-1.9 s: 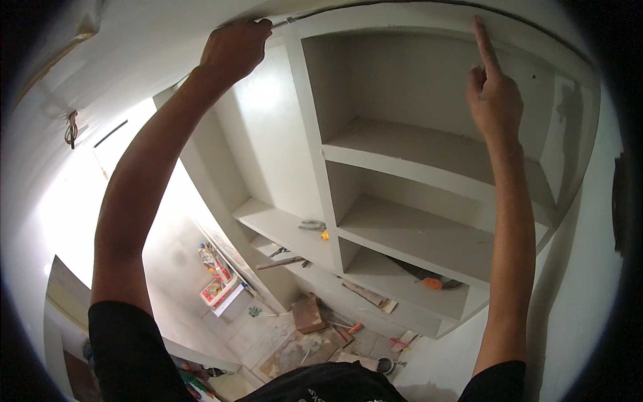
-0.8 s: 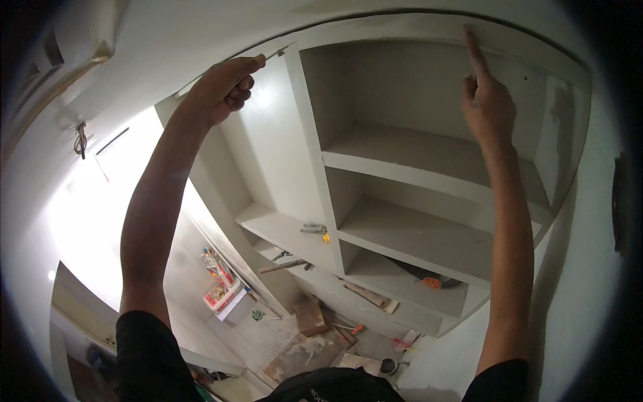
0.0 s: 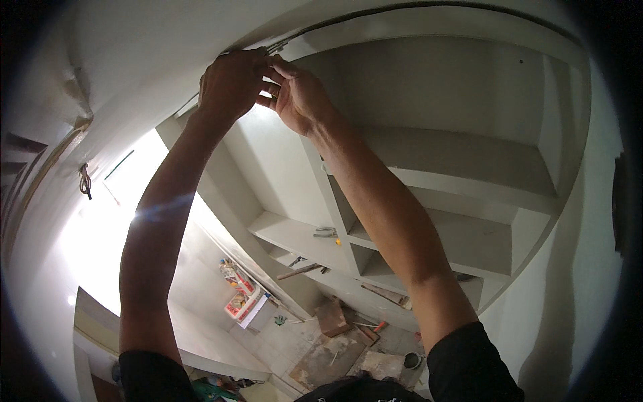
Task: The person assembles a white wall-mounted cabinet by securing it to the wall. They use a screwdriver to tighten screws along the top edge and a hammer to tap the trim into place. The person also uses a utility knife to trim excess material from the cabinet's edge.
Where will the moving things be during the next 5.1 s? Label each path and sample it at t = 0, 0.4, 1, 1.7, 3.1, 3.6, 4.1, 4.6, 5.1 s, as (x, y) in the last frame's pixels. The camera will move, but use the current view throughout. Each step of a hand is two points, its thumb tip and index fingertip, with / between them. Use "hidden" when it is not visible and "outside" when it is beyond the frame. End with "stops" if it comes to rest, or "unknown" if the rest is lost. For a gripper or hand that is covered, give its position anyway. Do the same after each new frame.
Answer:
metal utility knife: (269, 50) (268, 50) (268, 50) (271, 49) (280, 46) (278, 46) (276, 63) (285, 38) (280, 41)
left hand: (260, 65)/(263, 59) (254, 68)/(258, 62) (258, 69)/(256, 66) (257, 70)/(258, 69) (268, 66)/(271, 64) (270, 69)/(269, 67) (263, 82)/(258, 69) (271, 51)/(265, 45) (274, 52)/(265, 49)
right hand: (276, 54)/(257, 60) (263, 54)/(262, 53) (266, 54)/(263, 53) (269, 51)/(260, 48) (276, 49)/(270, 46) (273, 50)/(269, 49) (313, 91)/(315, 78) (370, 57)/(370, 31) (324, 62)/(317, 42)

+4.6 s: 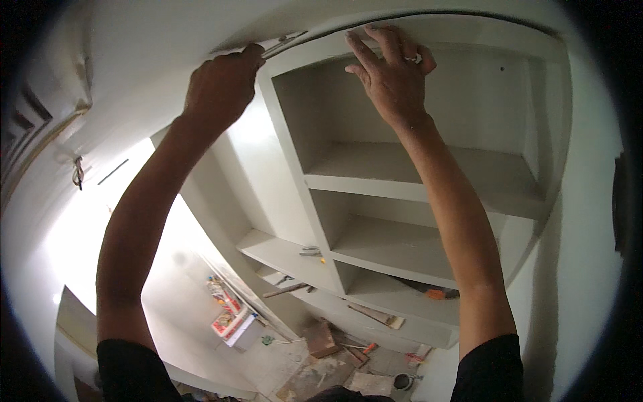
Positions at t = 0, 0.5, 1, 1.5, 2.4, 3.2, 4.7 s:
right hand: (352, 70)/(351, 44) (310, 76)/(302, 55) (325, 72)/(309, 56) (327, 74)/(310, 50) (323, 74)/(309, 51) (328, 75)/(312, 51) (333, 75)/(311, 56)

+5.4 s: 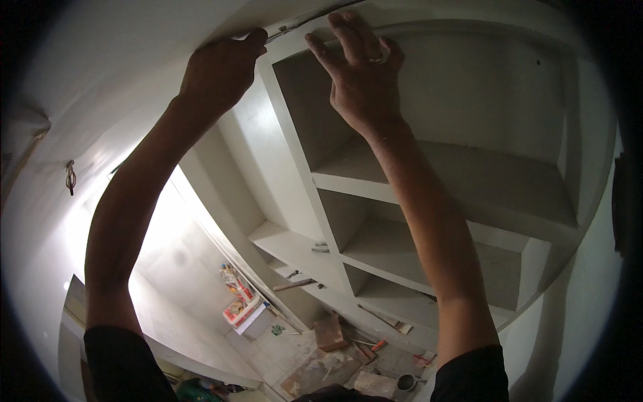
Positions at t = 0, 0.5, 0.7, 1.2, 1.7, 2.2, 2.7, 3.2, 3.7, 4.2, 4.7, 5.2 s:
metal utility knife: (272, 37) (271, 39) (270, 42) (267, 43) (264, 45) (268, 44) (224, 71) (271, 294) (309, 355) (311, 369) (313, 370) (297, 383)
left hand: (259, 50)/(257, 40) (259, 55)/(256, 43) (258, 59)/(254, 47) (258, 59)/(254, 44) (252, 60)/(248, 51) (256, 60)/(253, 50) (219, 85)/(213, 80) (258, 305)/(259, 304) (308, 362)/(305, 362) (309, 377)/(305, 377) (312, 378)/(307, 379) (297, 390)/(291, 391)
right hand: (341, 66)/(310, 43) (346, 67)/(316, 42) (343, 70)/(312, 45) (346, 71)/(313, 43) (347, 68)/(321, 40) (352, 66)/(323, 37) (344, 72)/(308, 42) (320, 98)/(300, 57) (276, 98)/(256, 69) (460, 66)/(457, 11) (366, 82)/(371, 33) (265, 100)/(258, 65)

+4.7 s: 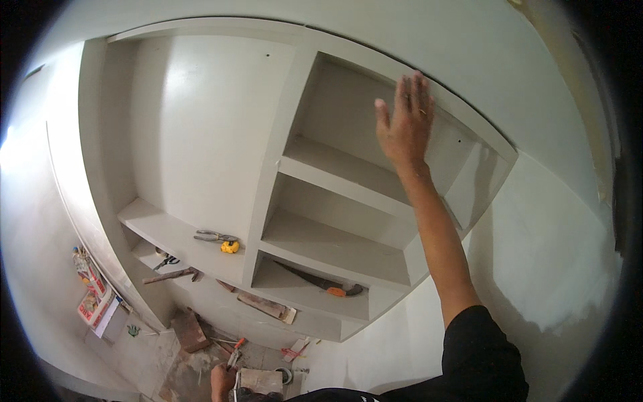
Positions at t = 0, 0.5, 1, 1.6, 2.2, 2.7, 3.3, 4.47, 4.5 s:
metal utility knife: (232, 361) (217, 380) (218, 382) (213, 359) (245, 237) (259, 257) (291, 226) (474, 105) (475, 107)
left hand: (236, 370)/(230, 373) (221, 388)/(214, 391) (223, 390)/(217, 395) (211, 357)/(215, 365) (240, 245)/(240, 253) (252, 269)/(254, 264) (289, 233)/(288, 222) (466, 107)/(463, 101) (468, 108)/(464, 101)
right hand: (380, 102)/(405, 78) (275, 63)/(299, 31) (293, 39)/(308, 27) (305, 58)/(307, 43) (431, 121)/(441, 94) (483, 164)/(504, 152) (487, 150)/(503, 133) (465, 119)/(450, 111) (467, 115)/(449, 106)

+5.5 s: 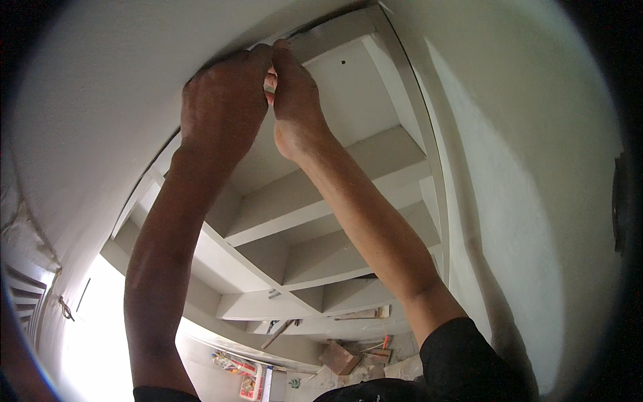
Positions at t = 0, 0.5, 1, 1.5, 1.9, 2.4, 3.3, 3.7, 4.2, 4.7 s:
metal utility knife: (275, 44) (246, 65) (218, 88) (225, 79) (245, 68) (263, 55) (270, 49) (268, 49) (259, 57) (251, 59)
left hand: (256, 73)/(265, 63) (259, 66)/(257, 65) (195, 118)/(201, 107) (201, 114)/(207, 101) (215, 102)/(225, 86) (230, 92)/(240, 77) (241, 84)/(242, 77) (237, 85)/(240, 76) (232, 87)/(233, 80) (224, 98)/(230, 84)
right hand: (281, 47)/(254, 63) (277, 46)/(243, 52) (210, 91)/(198, 121) (218, 83)/(207, 105) (239, 74)/(219, 97) (252, 59)/(232, 75) (257, 56)/(226, 63) (255, 55)/(223, 62) (256, 60)/(224, 65) (243, 64)/(224, 69)

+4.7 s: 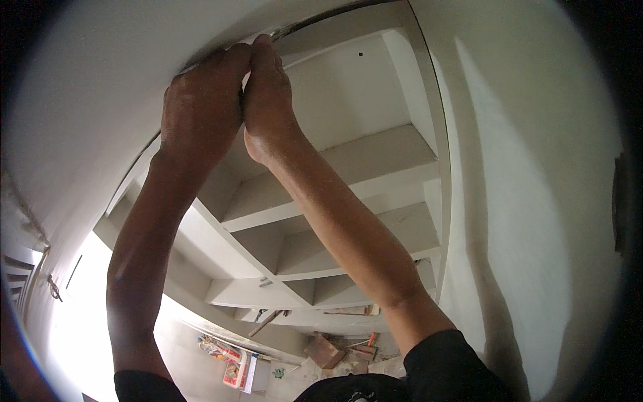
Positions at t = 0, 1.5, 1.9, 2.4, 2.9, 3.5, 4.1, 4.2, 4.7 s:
metal utility knife: (272, 36) (271, 40) (270, 40) (263, 45) (259, 48) (249, 54) (243, 59) stops
left hand: (239, 74)/(247, 60) (240, 73)/(239, 62) (239, 75)/(240, 67) (233, 77)/(234, 65) (230, 86)/(231, 76) (221, 92)/(222, 80) (213, 95)/(215, 82) stops
right hand: (264, 40)/(240, 45) (261, 44)/(233, 50) (259, 45)/(227, 50) (254, 47)/(228, 52) (249, 53)/(220, 54) (238, 60)/(213, 63) (234, 66)/(210, 69) (232, 66)/(206, 68) (227, 66)/(204, 67)

